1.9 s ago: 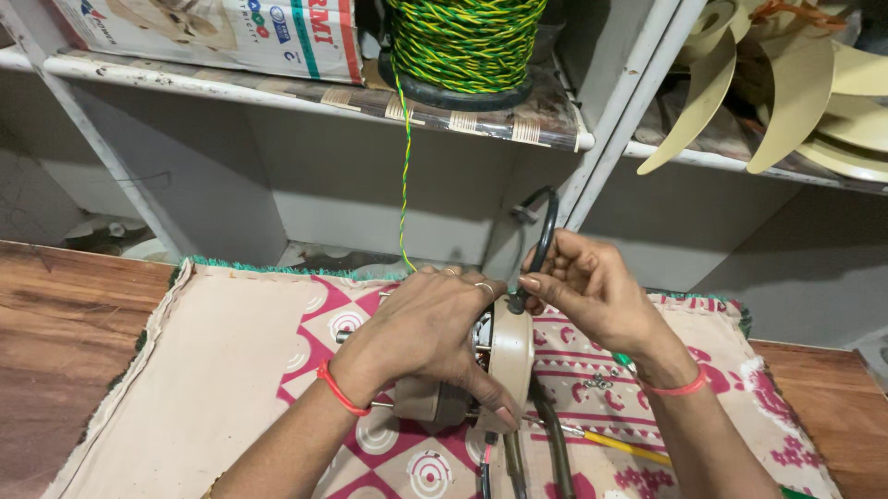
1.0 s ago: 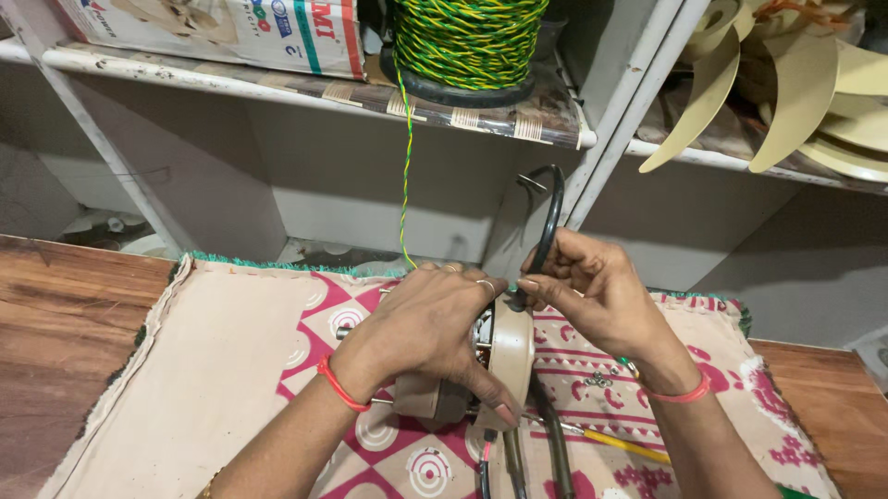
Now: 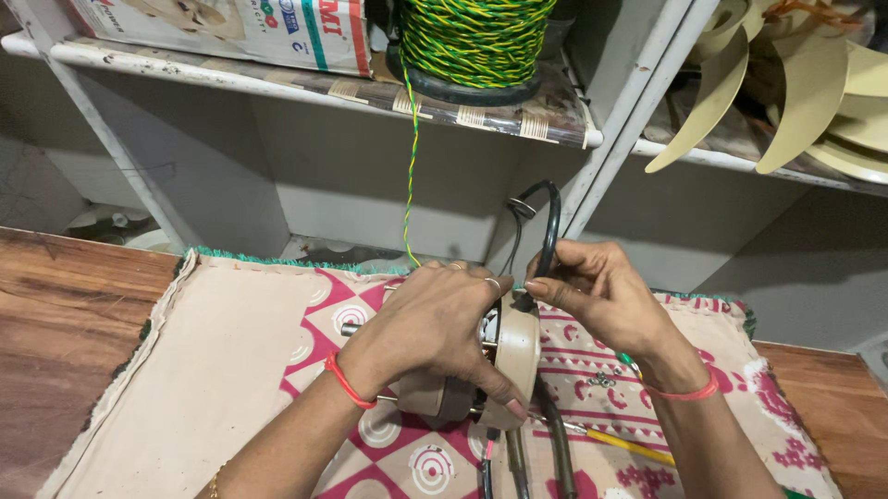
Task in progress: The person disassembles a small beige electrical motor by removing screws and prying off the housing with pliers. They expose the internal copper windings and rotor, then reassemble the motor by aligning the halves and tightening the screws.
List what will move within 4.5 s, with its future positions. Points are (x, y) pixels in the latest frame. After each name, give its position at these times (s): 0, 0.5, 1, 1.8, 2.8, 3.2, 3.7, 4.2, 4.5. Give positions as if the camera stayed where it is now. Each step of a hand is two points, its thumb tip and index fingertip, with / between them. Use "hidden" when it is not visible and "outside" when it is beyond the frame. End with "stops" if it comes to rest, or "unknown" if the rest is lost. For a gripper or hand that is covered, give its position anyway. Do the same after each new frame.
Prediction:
beige electric motor: (483, 360) (483, 359) (477, 348) (482, 336) (483, 320) (487, 319) (484, 318) (481, 332) (480, 346)
short curved black motor cable: (555, 208) (551, 210) (520, 216) (517, 210) (492, 207) (488, 206) (490, 207) (505, 215) (517, 222)
left hand: (512, 417)/(477, 314) (512, 417)/(479, 313) (497, 395)/(492, 278) (508, 369)/(505, 265) (514, 367)/(489, 258) (515, 363)/(486, 261) (496, 362)/(487, 258) (490, 380)/(495, 270) (482, 403)/(499, 280)
right hand: (532, 290)/(525, 285) (525, 284)/(530, 289) (543, 263)/(533, 256) (488, 437)/(508, 463) (527, 414)/(536, 440) (532, 400)/(523, 429) (519, 394)/(512, 420) (526, 363)/(536, 252) (507, 413)/(520, 271)

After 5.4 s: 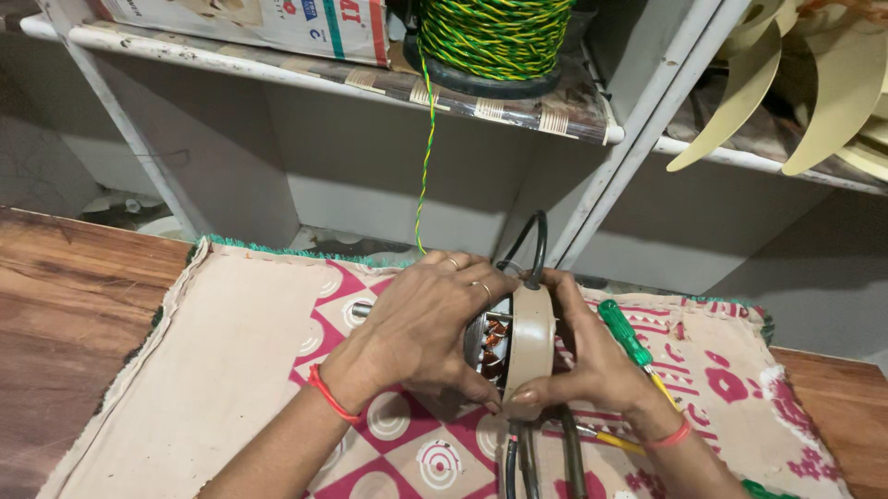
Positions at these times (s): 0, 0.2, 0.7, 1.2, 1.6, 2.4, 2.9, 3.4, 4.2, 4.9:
short curved black motor cable: (541, 222) (544, 226) (564, 218) (564, 216) (558, 214) (567, 218) (578, 217) (587, 224) (578, 216) (554, 225)
left hand: (488, 398)/(506, 288) (491, 404)/(518, 283) (496, 421)/(504, 282) (495, 422)/(507, 292) (497, 422)/(509, 290) (493, 421)/(506, 291) (496, 423)/(511, 291) (494, 420)/(511, 287) (490, 422)/(510, 291) (494, 390)/(505, 279)
right hand: (524, 394)/(532, 278) (583, 272)/(527, 270) (550, 254)/(554, 258) (536, 262)/(547, 270) (532, 267)/(529, 261) (539, 284)/(531, 280) (537, 291)/(529, 288) (545, 295)/(538, 288) (542, 278)/(542, 276) (536, 377)/(541, 255)

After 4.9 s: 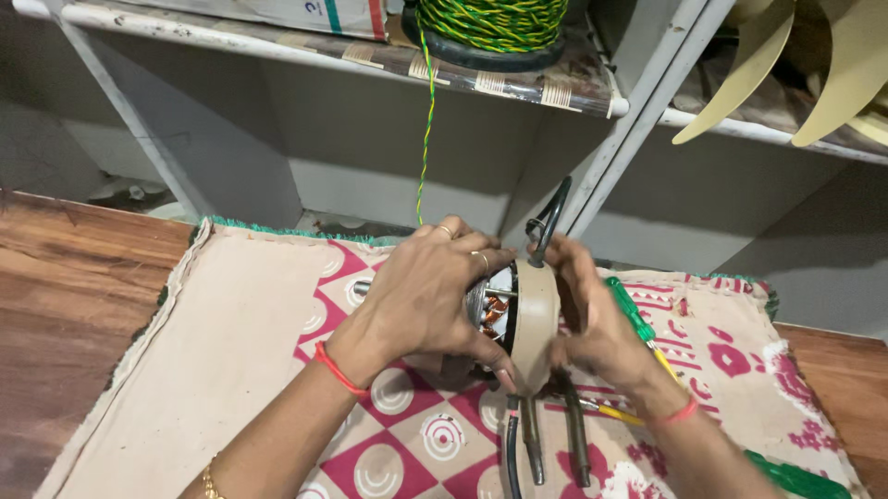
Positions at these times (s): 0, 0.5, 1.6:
beige electric motor: (497, 322) (494, 315) (498, 300)
short curved black motor cable: (558, 202) (552, 195) (539, 193)
left hand: (498, 367)/(508, 258) (500, 360)/(501, 256) (515, 326)/(499, 232)
right hand: (539, 355)/(545, 234) (524, 382)/(541, 245) (520, 415)/(548, 434)

